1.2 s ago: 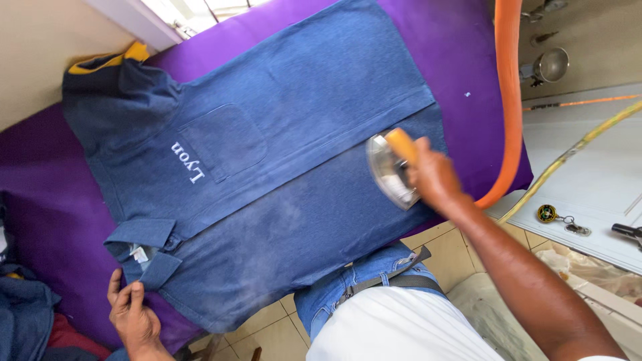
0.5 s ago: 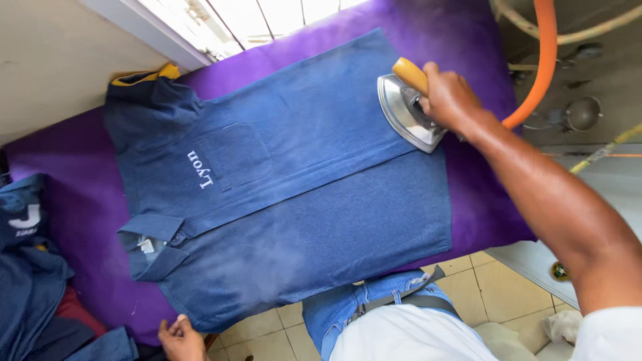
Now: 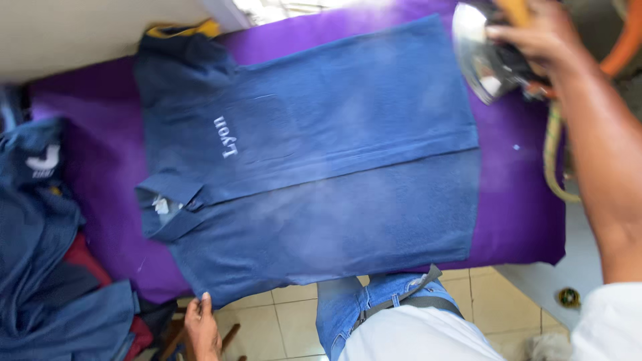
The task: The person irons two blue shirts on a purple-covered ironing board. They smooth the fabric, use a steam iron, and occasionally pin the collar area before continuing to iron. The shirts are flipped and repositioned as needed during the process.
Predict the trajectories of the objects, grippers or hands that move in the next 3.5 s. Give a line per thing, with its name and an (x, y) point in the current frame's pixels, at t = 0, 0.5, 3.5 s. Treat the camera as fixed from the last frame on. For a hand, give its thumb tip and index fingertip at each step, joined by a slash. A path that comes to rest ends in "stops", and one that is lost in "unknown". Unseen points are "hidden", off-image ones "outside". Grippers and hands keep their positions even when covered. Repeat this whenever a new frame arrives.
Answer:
blue shirt with Lyon lettering: (311, 170) (326, 173) outside
blue shirt with large white letters: (40, 241) (40, 241) outside
left hand: (203, 294)/(204, 293) (239, 349)/(244, 346) outside
right hand: (485, 32)/(491, 19) (378, 42)/(377, 21) outside

